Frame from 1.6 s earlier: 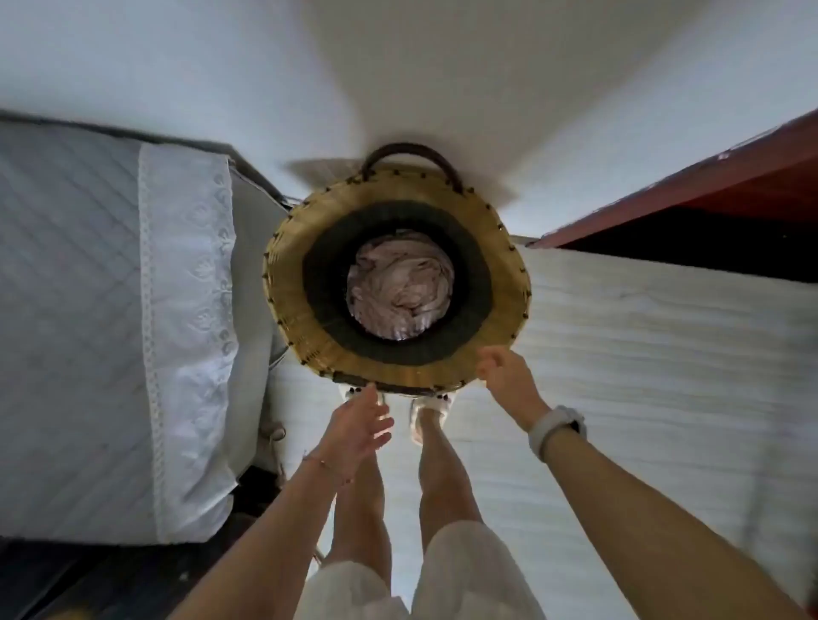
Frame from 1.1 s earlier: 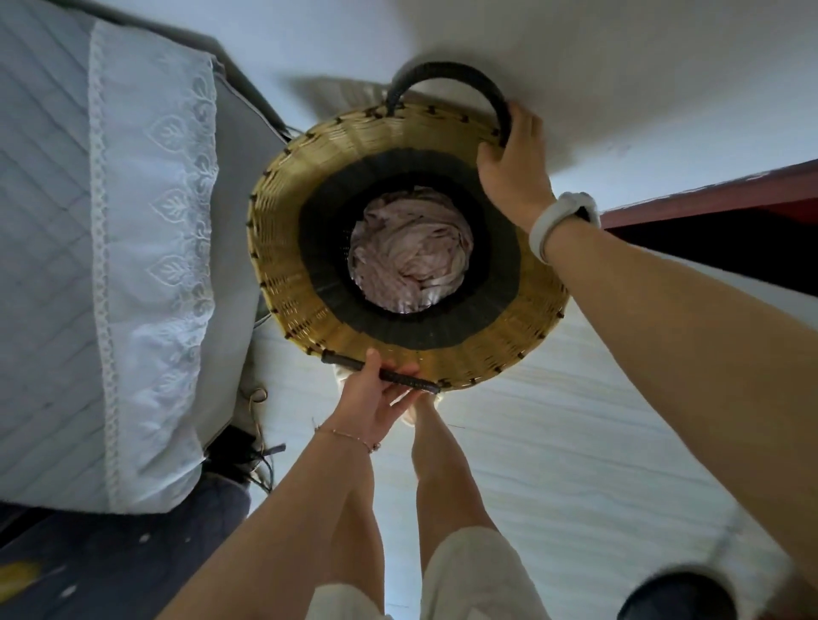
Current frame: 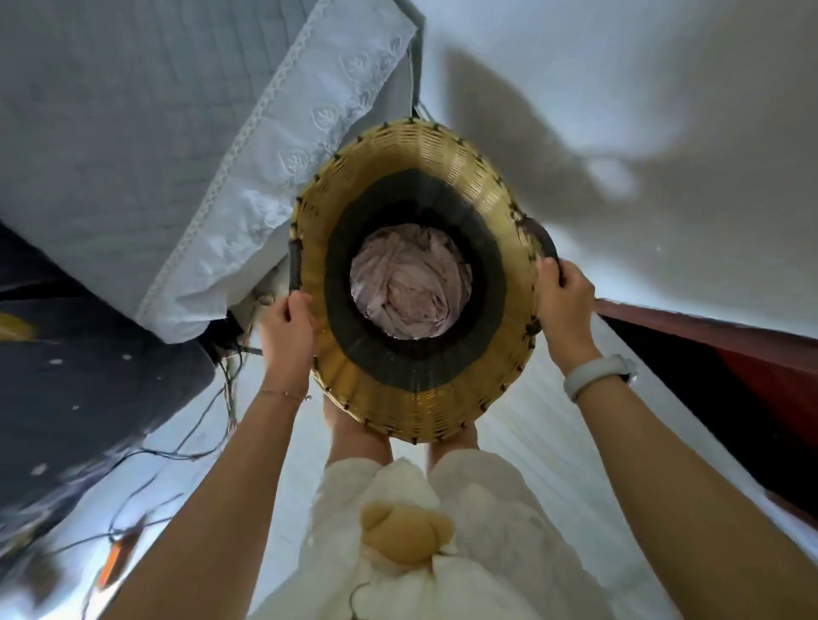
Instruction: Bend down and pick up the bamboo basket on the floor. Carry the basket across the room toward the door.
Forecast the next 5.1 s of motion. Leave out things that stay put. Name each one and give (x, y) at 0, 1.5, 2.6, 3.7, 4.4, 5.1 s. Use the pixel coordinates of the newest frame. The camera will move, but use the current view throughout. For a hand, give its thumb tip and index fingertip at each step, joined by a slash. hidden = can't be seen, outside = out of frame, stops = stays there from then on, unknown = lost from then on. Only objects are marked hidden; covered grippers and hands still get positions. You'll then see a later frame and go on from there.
woven bamboo basket with pink cloth inside: (413, 281) outside outside outside outside outside
left hand: (293, 295)/(313, 304) outside outside outside outside outside
right hand: (541, 257)/(532, 278) outside outside outside outside outside

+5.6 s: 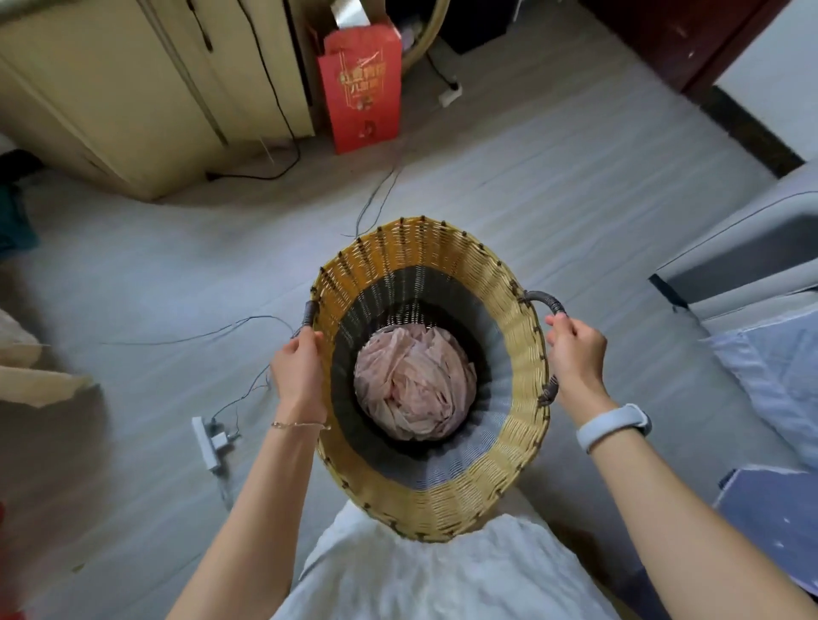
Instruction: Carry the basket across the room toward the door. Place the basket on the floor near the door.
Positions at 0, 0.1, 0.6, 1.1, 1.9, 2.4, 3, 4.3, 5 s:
woven bamboo basket with pink cloth inside: (427, 380) (429, 318) (514, 152) (591, 24) outside outside outside (793, 55) (804, 63)
left hand: (309, 332)/(328, 340) (323, 267)/(342, 274) (434, 86)/(446, 100) outside outside outside outside (772, 18)/(767, 14) (765, 27)/(751, 28)
right hand: (557, 317)/(542, 333) (562, 269)/(545, 284) (630, 116)/(613, 140) (691, 14)/(673, 32) outside outside outside (813, 91)/(807, 105) outside

